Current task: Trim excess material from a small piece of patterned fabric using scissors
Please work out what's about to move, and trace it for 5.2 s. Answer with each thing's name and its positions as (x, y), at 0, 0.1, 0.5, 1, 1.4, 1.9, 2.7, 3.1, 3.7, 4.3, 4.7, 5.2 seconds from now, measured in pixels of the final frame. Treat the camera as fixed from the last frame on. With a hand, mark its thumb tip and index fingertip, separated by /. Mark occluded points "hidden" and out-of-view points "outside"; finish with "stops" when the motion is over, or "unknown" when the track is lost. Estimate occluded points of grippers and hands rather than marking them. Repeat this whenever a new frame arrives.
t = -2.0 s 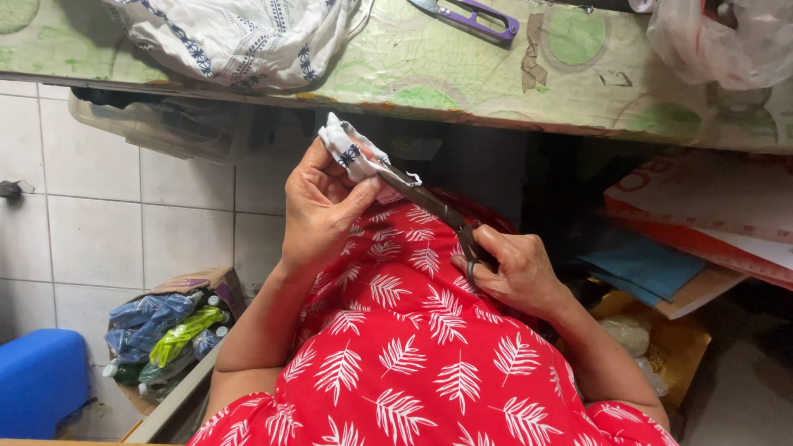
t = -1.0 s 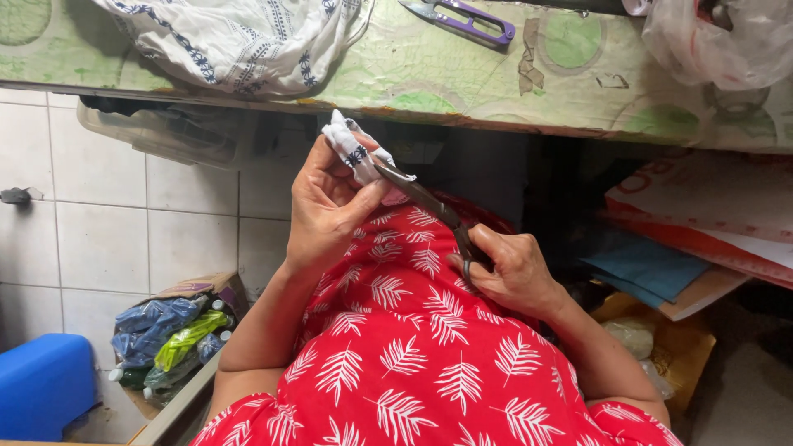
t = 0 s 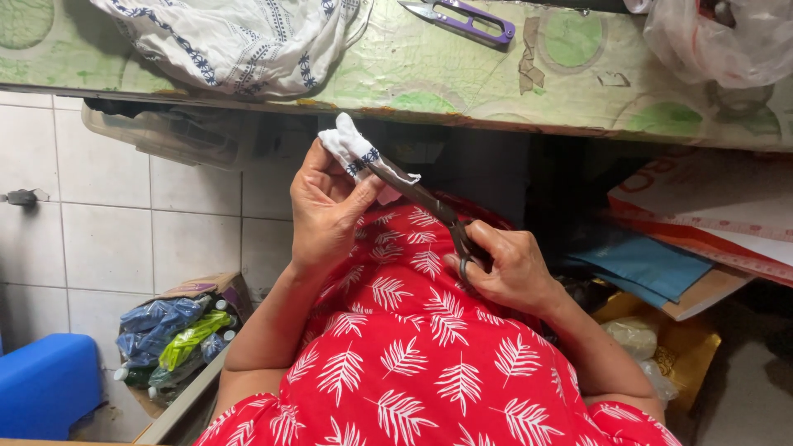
left hand: (384, 176)/(359, 153) (379, 176)/(355, 152) (382, 178)/(358, 154) (388, 185)/(365, 136) (382, 172)/(356, 113) (388, 176)/(348, 114) (380, 175)/(342, 121) (389, 182)/(340, 111) (383, 181)/(326, 110) (384, 182)/(333, 112) stops

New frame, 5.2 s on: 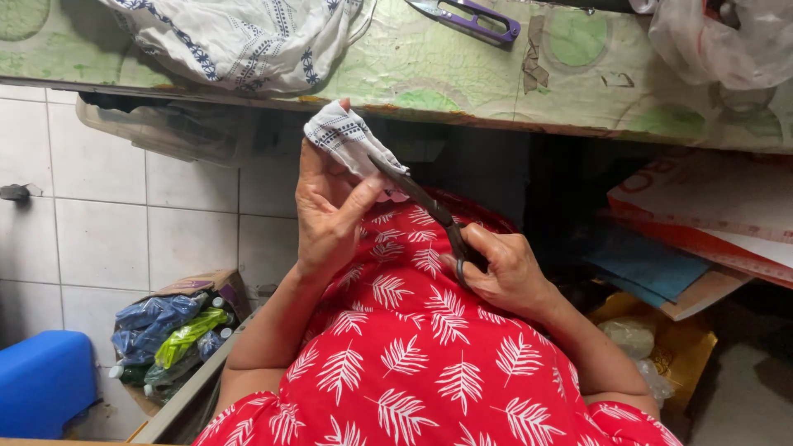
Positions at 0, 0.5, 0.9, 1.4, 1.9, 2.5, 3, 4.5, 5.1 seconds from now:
small white fabric piece with navy pattern: (349, 144) (343, 141) (343, 137) (344, 139) (367, 162) (395, 181) (404, 185) (396, 193) (376, 183)
large black scissors: (440, 214) (431, 207) (432, 206) (428, 203) (513, 94) (536, 27) stops
left hand: (388, 177)/(341, 109) (388, 175)/(335, 110) (375, 163)/(338, 107) (384, 166)/(342, 110) (367, 163)/(368, 146) (395, 186)/(393, 175) (384, 205)/(367, 205) (368, 192)/(375, 190) (336, 168)/(346, 163)
right hand: (443, 259)/(457, 256) (432, 253)/(449, 249) (433, 248)/(449, 246) (430, 246)/(449, 246) (499, 161)/(513, 153) (417, 203)/(415, 197) (418, 192)/(415, 188) (412, 186)/(410, 182) (407, 185)/(408, 176)

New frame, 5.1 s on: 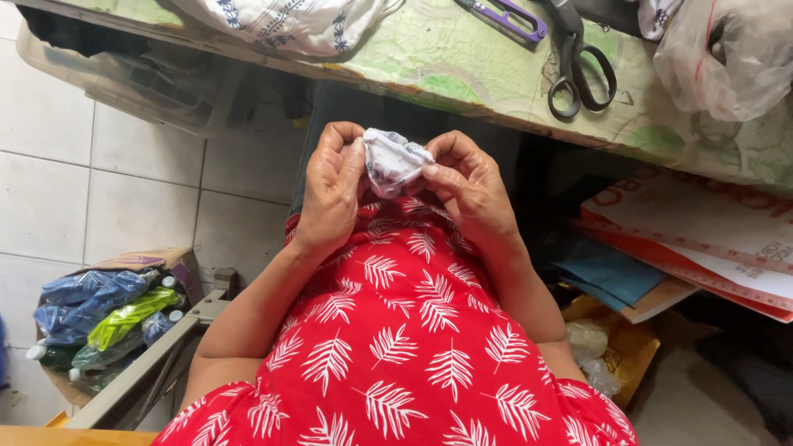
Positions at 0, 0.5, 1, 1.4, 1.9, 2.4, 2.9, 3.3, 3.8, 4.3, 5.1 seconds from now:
small white fabric piece with navy pattern: (394, 162) (403, 164) (412, 164) (408, 178) (424, 197) (421, 197) (403, 209) (415, 229) (444, 165) (415, 149) (463, 186)
left hand: (356, 142)/(366, 138) (389, 163)/(371, 143) (377, 157)/(391, 145) (393, 170)/(401, 154) (411, 173)/(396, 181) (430, 188)/(419, 182) (399, 205)/(389, 207) (410, 221)/(428, 224) (447, 184)/(462, 164) (447, 191)/(440, 158) (381, 166)/(401, 165)
right hand: (425, 168)/(425, 159) (430, 167)/(435, 161) (442, 153)/(445, 145) (411, 181)/(428, 143) (442, 176)/(432, 181) (422, 206)/(431, 168) (447, 200)/(461, 187) (462, 163)/(457, 157) (448, 143)/(443, 135) (445, 172)/(453, 159) (491, 145)/(496, 137)

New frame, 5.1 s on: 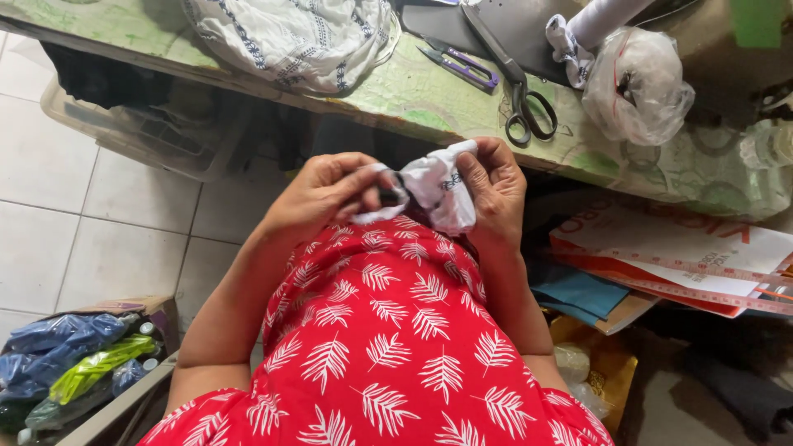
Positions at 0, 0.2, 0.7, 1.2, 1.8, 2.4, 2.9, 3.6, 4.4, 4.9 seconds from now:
small white fabric piece with navy pattern: (441, 187) (471, 178) (400, 176) (383, 164) (374, 156) (376, 152) (386, 151) (387, 154) (429, 197) (477, 228)
large black scissors: (514, 77) (514, 77) (514, 77) (514, 77) (516, 75) (512, 184) (467, 262) (468, 244) (544, 87) (547, 89)
thin white fabric scrap: (382, 204) (308, 164) hidden hidden hidden hidden hidden hidden hidden hidden
left hand: (373, 171)/(389, 172) (302, 156)/(313, 175) (379, 166)/(404, 171) (371, 152)/(347, 110) (386, 160)/(388, 118) (386, 156)/(393, 120) (395, 170)/(408, 122) (400, 163)/(413, 128) (442, 215)/(470, 182) (455, 236)/(473, 243)
right hand: (461, 152)/(465, 147) (479, 143)/(481, 141) (413, 156)/(414, 136) (402, 167)/(422, 118) (522, 116)/(535, 96) (510, 231)/(510, 229) (471, 297)/(474, 290) (472, 279)/(476, 274) (554, 122)/(564, 108) (481, 233)/(460, 208)

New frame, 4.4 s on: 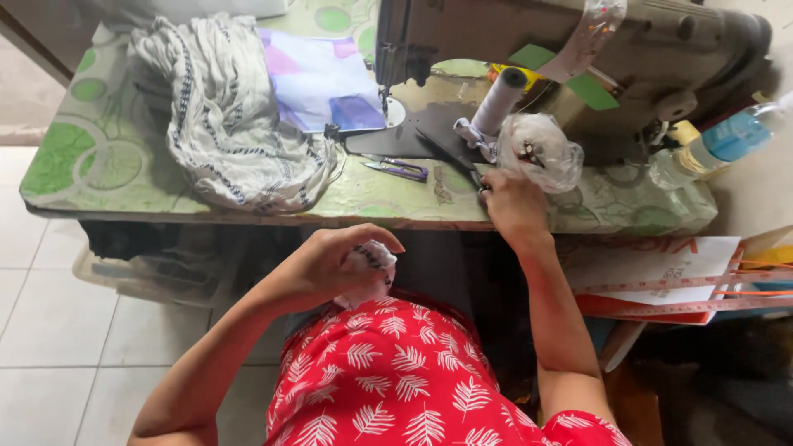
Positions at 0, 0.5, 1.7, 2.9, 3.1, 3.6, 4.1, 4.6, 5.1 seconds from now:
small white fabric piece with navy pattern: (369, 270) (406, 285) (371, 274) (357, 279) (356, 284) (365, 283) (369, 279) (369, 282) (358, 280)
left hand: (383, 282)/(399, 252) (387, 294)/(402, 297) (348, 272)/(366, 262) (351, 268)/(356, 261) (351, 261)/(357, 255) (362, 266)/(362, 257) (358, 263)/(358, 256) (360, 257)/(357, 258) (377, 277)/(370, 268)
right hand: (483, 192)/(486, 180) (409, 288)/(395, 273) (386, 258)/(386, 252) (380, 271)/(376, 266) (378, 279)/(374, 274) (377, 273)/(378, 268) (373, 284)/(378, 274) (381, 266)/(380, 267) (379, 271)/(379, 261)

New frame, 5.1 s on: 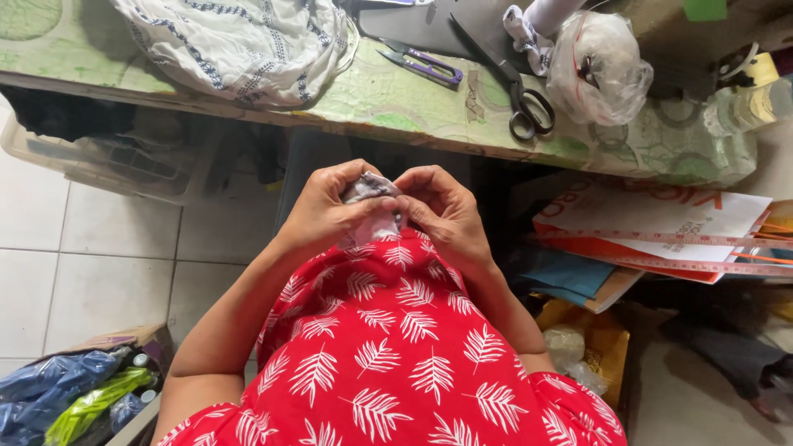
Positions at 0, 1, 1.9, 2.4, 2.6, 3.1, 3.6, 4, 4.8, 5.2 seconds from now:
small white fabric piece with navy pattern: (373, 206) (386, 176) (375, 154) (394, 156) (405, 161) (413, 172) (414, 172) (417, 167) (421, 170) (418, 178)
large black scissors: (511, 78) (515, 80) (476, 202) (472, 227) (475, 223) (469, 216) (469, 221) (468, 223) (464, 220) (466, 214)
left hand: (396, 205)/(388, 193) (414, 165)/(409, 156) (395, 147)/(391, 129) (424, 157)/(411, 124) (432, 168)/(421, 130) (427, 178)/(424, 139) (432, 181)/(426, 146) (433, 148)/(429, 148) (432, 156)/(430, 158) (427, 167)/(427, 167)
right hand: (398, 198)/(398, 186) (522, 121)/(536, 106) (485, 238)/(488, 245) (475, 264)/(470, 259) (475, 260)/(473, 254) (467, 257)/(473, 249) (467, 262)/(475, 259) (469, 259)/(476, 256) (464, 258)/(474, 256) (463, 255)/(474, 249)

